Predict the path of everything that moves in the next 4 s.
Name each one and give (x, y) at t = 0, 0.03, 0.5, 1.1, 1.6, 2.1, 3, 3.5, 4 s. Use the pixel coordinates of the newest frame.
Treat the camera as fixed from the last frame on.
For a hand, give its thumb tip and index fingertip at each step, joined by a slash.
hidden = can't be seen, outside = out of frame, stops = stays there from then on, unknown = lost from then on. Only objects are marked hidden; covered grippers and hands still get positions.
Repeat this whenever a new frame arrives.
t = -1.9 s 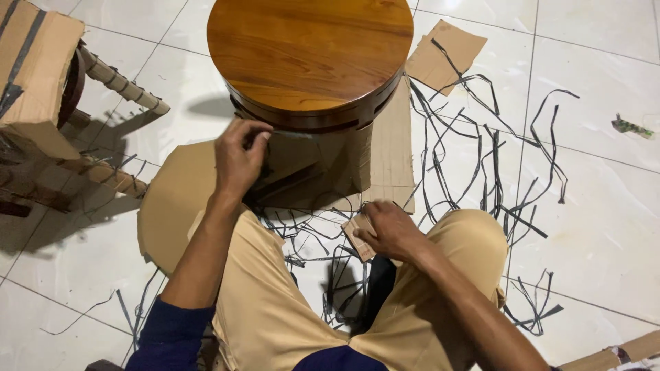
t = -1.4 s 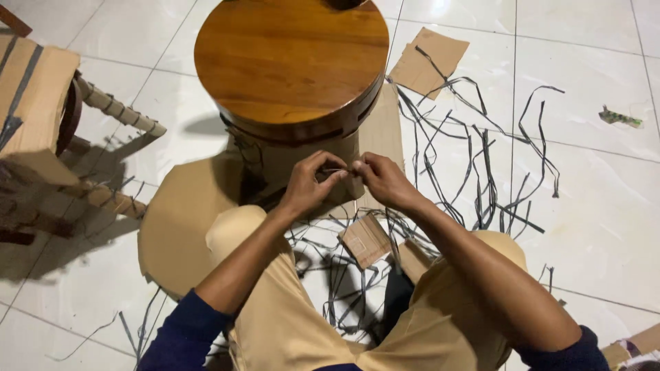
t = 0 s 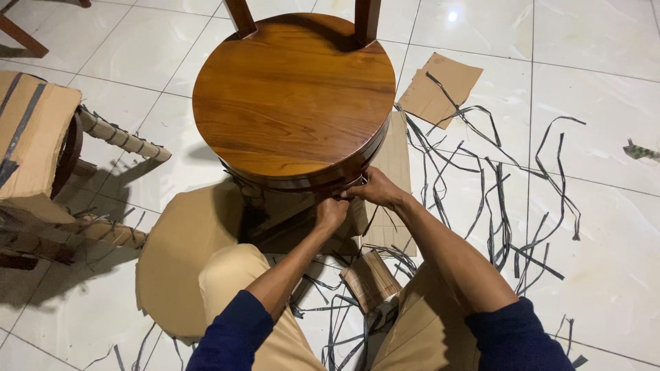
black plastic tie strip: (356, 185) (356, 186) (355, 183) (351, 182) (348, 184) (341, 194) (343, 196) (344, 204) (339, 199)
left hand: (343, 203)/(340, 211) (343, 203)/(340, 210) (337, 198)/(331, 206) (337, 191)/(331, 204) (341, 192)/(346, 192) (337, 207)/(338, 210) (342, 217)/(342, 218) (348, 221)/(346, 225) (337, 204)/(337, 214)
right hand: (345, 195)/(345, 183) (345, 194)/(345, 182) (347, 195)/(347, 182) (349, 188)/(359, 181) (359, 191)/(356, 189) (354, 202)/(349, 196) (351, 198)/(346, 191) (347, 204)/(339, 196) (344, 204)/(336, 199)

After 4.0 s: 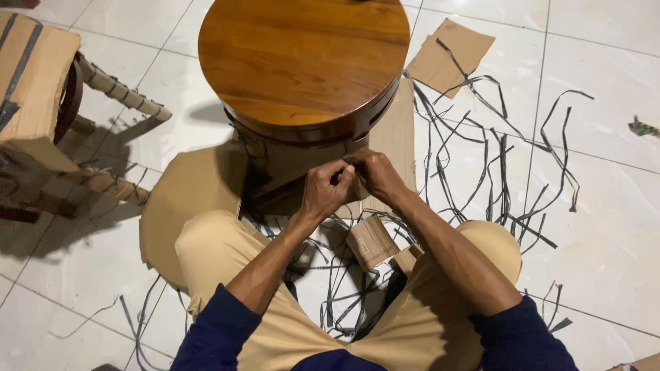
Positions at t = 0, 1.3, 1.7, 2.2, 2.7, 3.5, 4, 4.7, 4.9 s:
black plastic tie strip: (351, 165) (358, 158) (359, 158) (361, 159) (360, 160) (371, 142) (369, 143) (368, 148) (370, 150)
left hand: (350, 167)/(349, 177) (352, 157)/(358, 154) (357, 154)/(359, 163) (359, 159)/(360, 160) (354, 154)/(353, 158) (338, 161)/(332, 154) (356, 157)/(354, 173) stops
right hand: (354, 171)/(347, 166) (369, 163)/(364, 165) (368, 160)/(363, 160) (366, 159)/(371, 162) (359, 162)/(360, 161) (400, 138)/(395, 142) (397, 135)/(390, 140) (378, 148)/(380, 152) (383, 143)/(381, 153)

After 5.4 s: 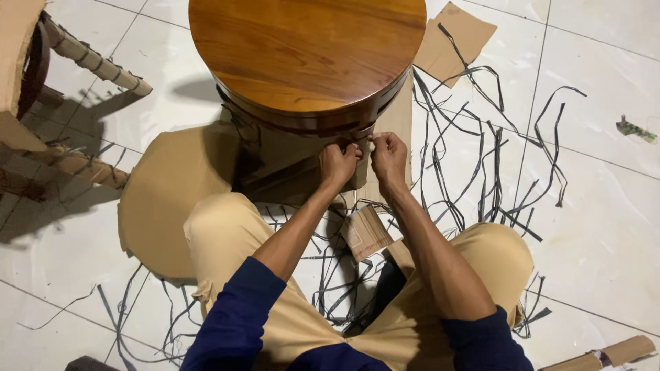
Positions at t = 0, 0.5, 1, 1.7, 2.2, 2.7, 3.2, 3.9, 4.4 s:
bunch of black plastic strips: (142, 325) (142, 325) (142, 325) (142, 325) (142, 325) (142, 325) (142, 325) (155, 323) (172, 317)
left hand: (351, 146)/(356, 157) (361, 138)/(353, 150) (358, 145)/(343, 157) (351, 151)/(343, 158) (344, 149)/(344, 157) (334, 149)/(334, 161) (298, 196)/(296, 184) (189, 309)/(180, 308) (183, 313)/(175, 311)
right hand: (376, 137)/(371, 140) (360, 155)/(355, 159) (362, 151)/(364, 157) (367, 141)/(362, 151) (368, 142)/(364, 151) (405, 139)/(406, 142) (307, 208)/(303, 206) (246, 307)/(234, 286) (244, 306)/(231, 287)

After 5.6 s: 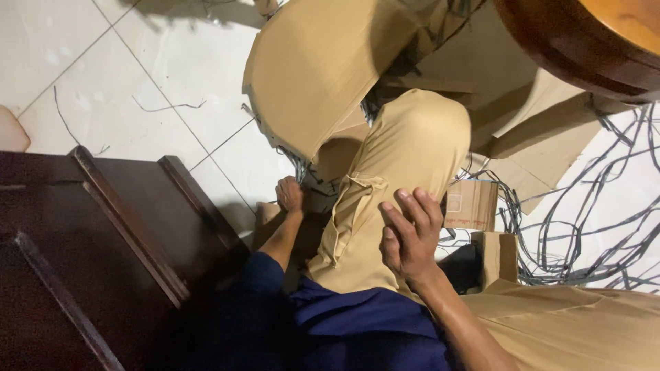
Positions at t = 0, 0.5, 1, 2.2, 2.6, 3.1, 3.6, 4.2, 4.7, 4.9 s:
bunch of black plastic strips: (289, 191) (309, 150) outside (493, 153) (435, 154) (482, 188) stops
black plastic tie strip: hidden hidden hidden (521, 172) (625, 158) outside (618, 119) (572, 126) (573, 149) (544, 152)
left hand: (293, 181)/(293, 180) (309, 151)/(315, 150) (549, 106)/(548, 108) (468, 146)/(455, 150) (416, 141)/(412, 139) (456, 149)/(459, 128) (474, 111)/(488, 123) (480, 98)/(501, 103) (520, 129)/(495, 125) (535, 138)/(518, 139)
right hand: (386, 229)/(382, 202) (439, 225)/(438, 207) (589, 169)/(585, 161) (513, 181)/(500, 179) outside outside (634, 137)/(626, 122) (616, 129)/(605, 131) (591, 163)/(582, 168) (569, 157)/(558, 162)

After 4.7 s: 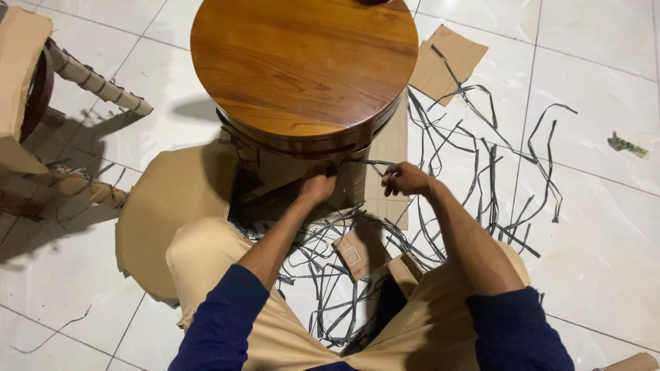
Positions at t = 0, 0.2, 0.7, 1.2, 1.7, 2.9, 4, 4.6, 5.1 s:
black plastic tie strip: (375, 172) (356, 186) (341, 192) (352, 191) (351, 185) (351, 171) (338, 183) (355, 177) (355, 176)
left hand: (340, 177)/(330, 180) (346, 180)/(342, 184) (341, 180)/(339, 186) (347, 178)/(345, 180) (345, 178)/(343, 185) (345, 177)/(344, 183) (341, 169)/(339, 181) (344, 174)/(350, 175) (342, 178)/(337, 191)
right hand: (382, 179)/(382, 184) (366, 183)/(364, 189) (336, 210)/(340, 210) (337, 201)/(339, 203) (349, 186)/(344, 189) (357, 169)/(351, 165) (336, 198)/(332, 198) (374, 179)/(368, 182) (370, 186)/(365, 186)

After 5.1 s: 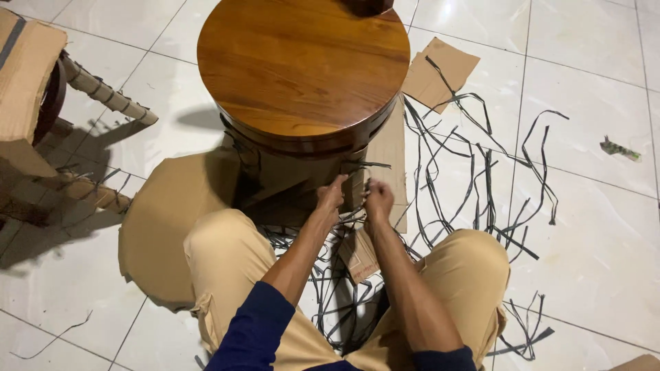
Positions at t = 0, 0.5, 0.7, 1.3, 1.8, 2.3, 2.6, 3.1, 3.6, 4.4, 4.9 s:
black plastic tie strip: (359, 175) (349, 179) (358, 171) (357, 176) (353, 179) (371, 177) (371, 186) (371, 172) (353, 177) stops
left hand: (346, 178)/(341, 190) (347, 177)/(343, 188) (347, 179)/(342, 190) (349, 183)/(345, 190) (328, 180)/(322, 186) (314, 177)/(309, 179) (332, 182)/(324, 188) (345, 177)/(332, 185) (344, 180)/(332, 189) (355, 175)/(333, 185) (350, 176)/(330, 186)
right hand: (374, 183)/(369, 183) (349, 179)/(349, 176) (351, 178)/(350, 175) (354, 178)/(355, 179) (374, 179)/(373, 181) (400, 172)/(402, 170) (397, 177)/(401, 176) (370, 185)/(374, 176) (359, 178)/(356, 186) (350, 183)/(351, 186) (350, 183)/(350, 186)

